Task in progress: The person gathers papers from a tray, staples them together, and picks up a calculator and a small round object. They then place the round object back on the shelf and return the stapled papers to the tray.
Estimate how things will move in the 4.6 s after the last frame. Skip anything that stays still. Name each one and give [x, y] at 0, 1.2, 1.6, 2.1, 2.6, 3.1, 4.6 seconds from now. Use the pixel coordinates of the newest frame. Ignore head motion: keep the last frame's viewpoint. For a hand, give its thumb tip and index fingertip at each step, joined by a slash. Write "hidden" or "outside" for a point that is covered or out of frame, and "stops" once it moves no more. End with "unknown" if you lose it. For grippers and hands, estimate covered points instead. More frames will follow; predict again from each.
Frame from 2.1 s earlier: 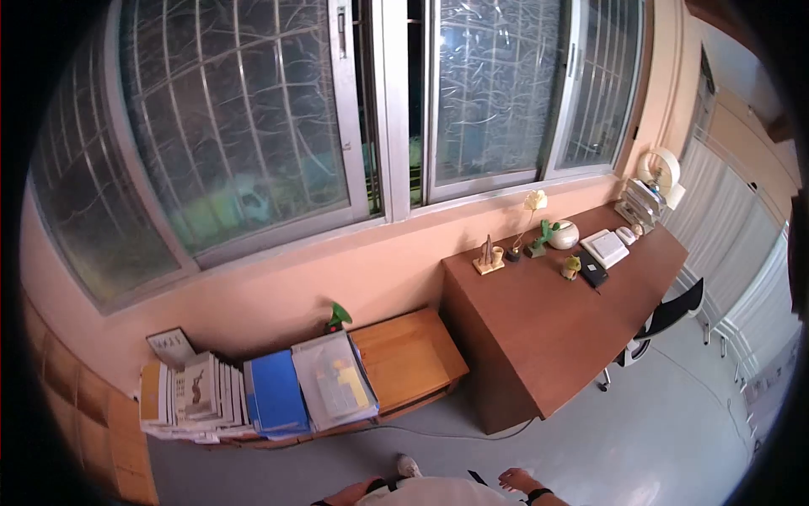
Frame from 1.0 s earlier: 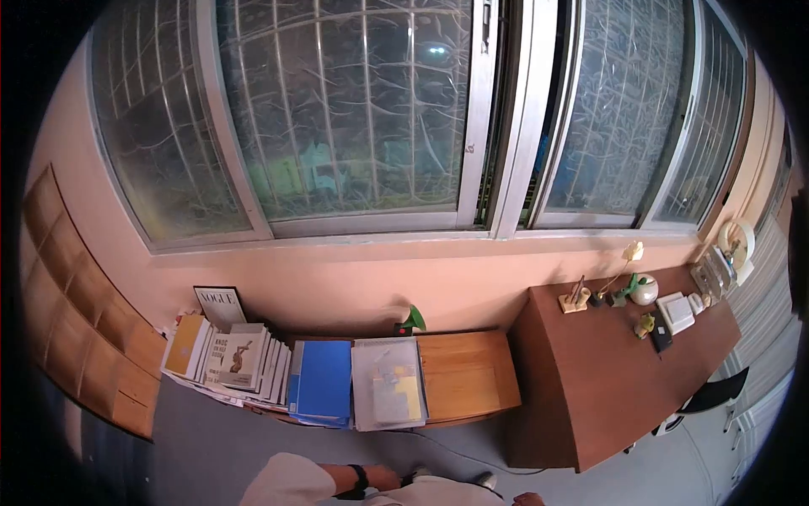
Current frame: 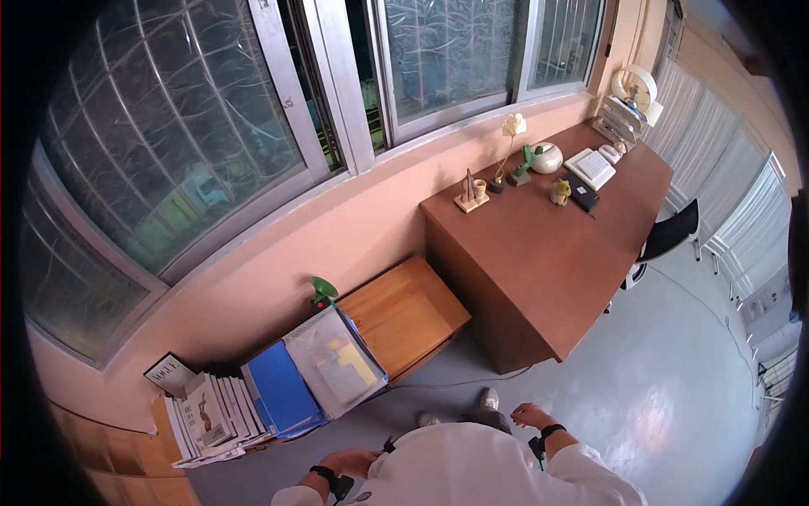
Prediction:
wooden pen holder: [471, 195] [471, 195] [471, 195] [471, 195] [471, 195] [471, 195] [362, 301]
left hand: [380, 463]/[394, 460] [394, 461]/[385, 463] [390, 455]/[394, 458] [388, 448]/[385, 447] [393, 446]/[391, 439] [416, 412]/[412, 416] outside
right hand: [511, 416]/[513, 417] [515, 421]/[517, 421] [517, 419]/[518, 422] [512, 417]/[514, 418] [499, 380]/[499, 381] [494, 238]/[498, 221] [369, 297]/[367, 287]

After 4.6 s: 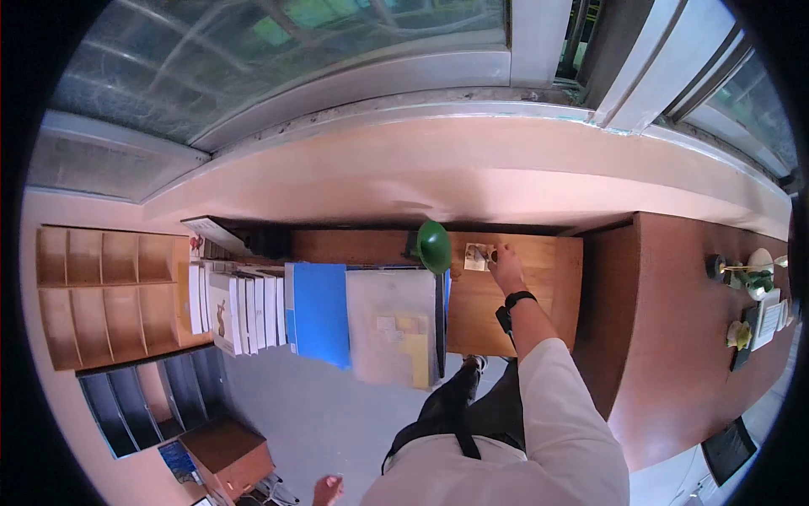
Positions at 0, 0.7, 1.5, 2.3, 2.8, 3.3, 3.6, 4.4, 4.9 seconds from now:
gold ginkgo leaf ornament on a black base: [748, 266] [748, 266] [756, 264] [558, 261] [539, 243] stops
green figurine: [750, 280] [750, 280] [750, 280] [750, 280] [750, 280] [750, 280] [750, 280] [745, 278] [723, 320]
left hand: [341, 479]/[341, 480] [377, 424]/[377, 423] [470, 405]/[460, 403] [398, 448]/[398, 447] [353, 463]/[353, 464] [373, 430]/[372, 430] [415, 407]/[413, 408] [412, 416]/[407, 419] [425, 409]/[422, 407]
right hand: [491, 265]/[497, 248] [524, 310]/[527, 299] [743, 266]/[745, 257] [551, 253]/[542, 257] [532, 240]/[526, 245] [540, 264]/[542, 263] [620, 317]/[614, 309] [760, 283]/[763, 275] [740, 309]/[740, 301]

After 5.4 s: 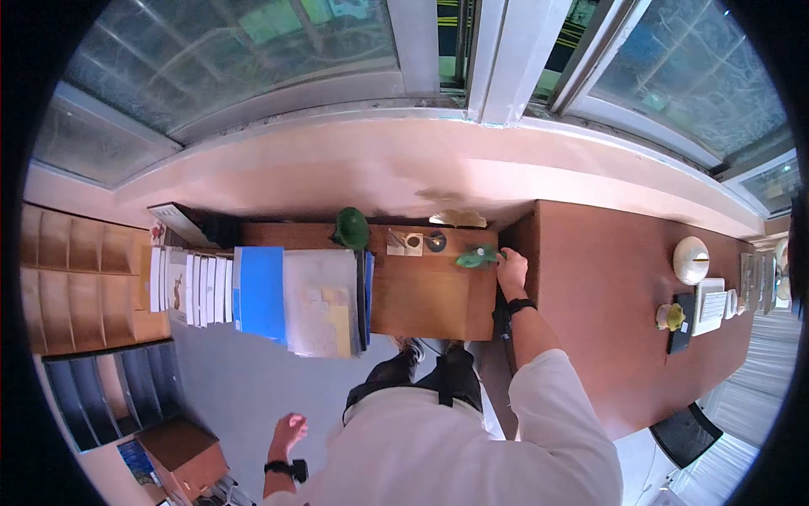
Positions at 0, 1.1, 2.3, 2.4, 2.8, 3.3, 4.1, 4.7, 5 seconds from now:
small yellow-green lidded pot: [670, 316] [670, 316] [442, 306] [406, 289] [386, 269] [384, 281] stops
left hand: [305, 420]/[305, 421] [341, 365]/[340, 367] [330, 384]/[328, 383] [304, 399]/[302, 398] [267, 452]/[268, 453] [261, 378]/[263, 376] [458, 483]/[459, 476] [570, 505]/[571, 496] [628, 499]/[630, 492]
right hand: [498, 255]/[502, 249] [545, 287]/[549, 277] [442, 321]/[455, 288] [402, 305]/[414, 276] [378, 275]/[402, 261] [395, 322]/[422, 302] outside/[498, 503] outside outside

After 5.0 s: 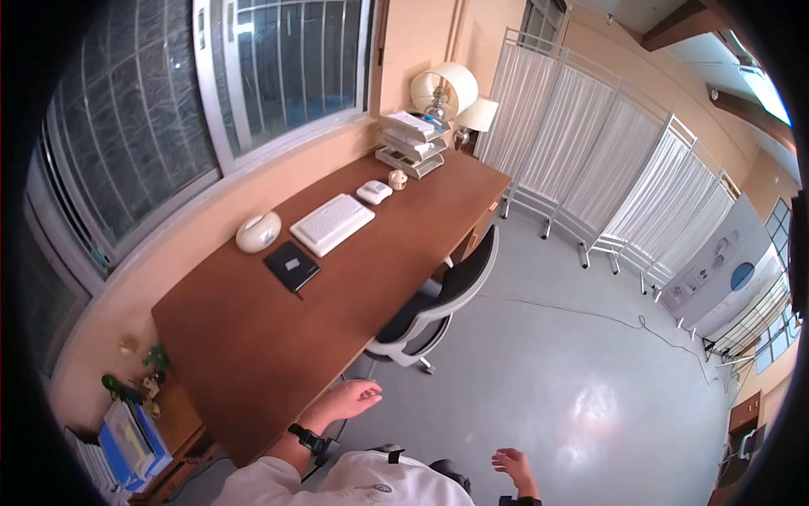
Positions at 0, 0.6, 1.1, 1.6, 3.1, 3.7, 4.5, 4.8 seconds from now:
left hand: [378, 398]/[376, 392] [487, 290]/[475, 281] [469, 174]/[465, 174] [461, 167]/[458, 169] [452, 189]/[449, 193] [453, 194]/[450, 198] stops
right hand: [497, 455]/[496, 453] [546, 318]/[543, 320] [523, 232]/[518, 235] [453, 135]/[451, 131] [416, 123]/[414, 129] stops

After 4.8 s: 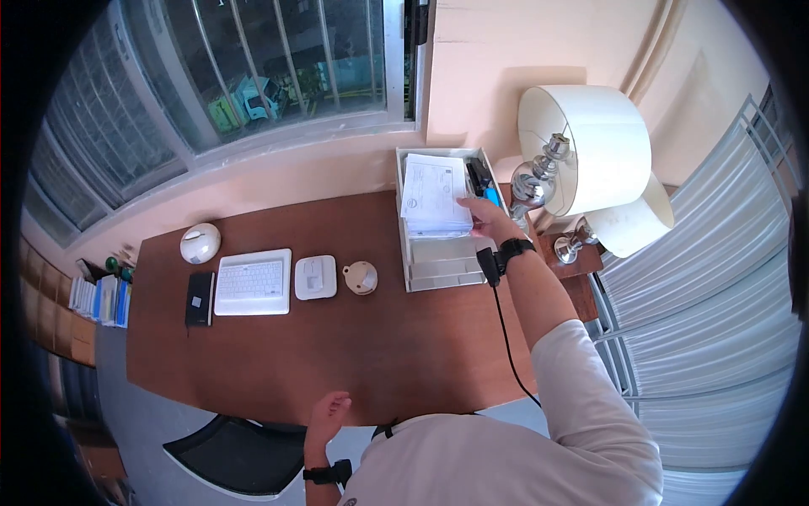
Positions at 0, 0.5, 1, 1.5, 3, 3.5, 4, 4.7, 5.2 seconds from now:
stack of white printed papers: [435, 195] [435, 192] [465, 197] [468, 321] [304, 391] [304, 388] [300, 380] outside outside
blue and black staplers: [483, 182] [483, 182] [483, 182] [483, 182] [468, 170] [465, 174] [462, 256] [367, 495] outside
left hand: [348, 402]/[347, 397] [347, 405]/[346, 400] [380, 340]/[388, 334] [433, 328]/[442, 312] [282, 410]/[300, 386] [283, 409]/[292, 389] [284, 383]/[298, 370] outside outside
right hand: [456, 201]/[457, 208] [445, 197]/[452, 198] [480, 200]/[477, 196] [493, 334]/[496, 311] [470, 171]/[476, 163] [462, 181]/[471, 173] [472, 253]/[464, 251] outside/[359, 492] outside

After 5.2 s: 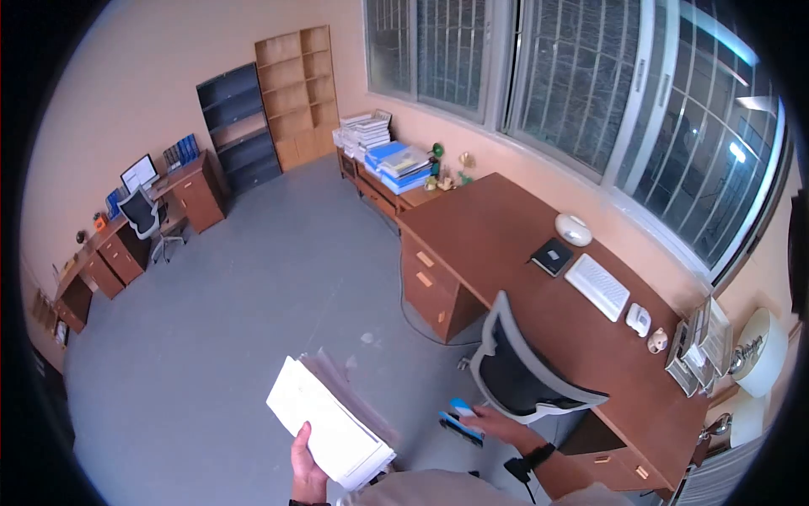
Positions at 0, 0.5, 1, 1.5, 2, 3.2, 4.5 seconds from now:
stack of white printed papers: [332, 420] [262, 326] [273, 218] [328, 162] [371, 154] [405, 153] [415, 153]
blue and black staplers: [463, 421] [382, 315] [364, 213] [393, 180] [442, 196] [457, 208] [453, 153]
left hand: [307, 425]/[321, 412] [243, 323]/[257, 323] [262, 211]/[272, 217] [321, 153]/[327, 163] [366, 145]/[364, 151] [402, 145]/[399, 150] [413, 150]/[418, 157]
right hand: [463, 419]/[461, 418] [381, 313]/[385, 319] [362, 214]/[366, 222] [391, 178]/[393, 184] [438, 195]/[443, 198] [460, 204]/[462, 206] [411, 149]/[420, 159]

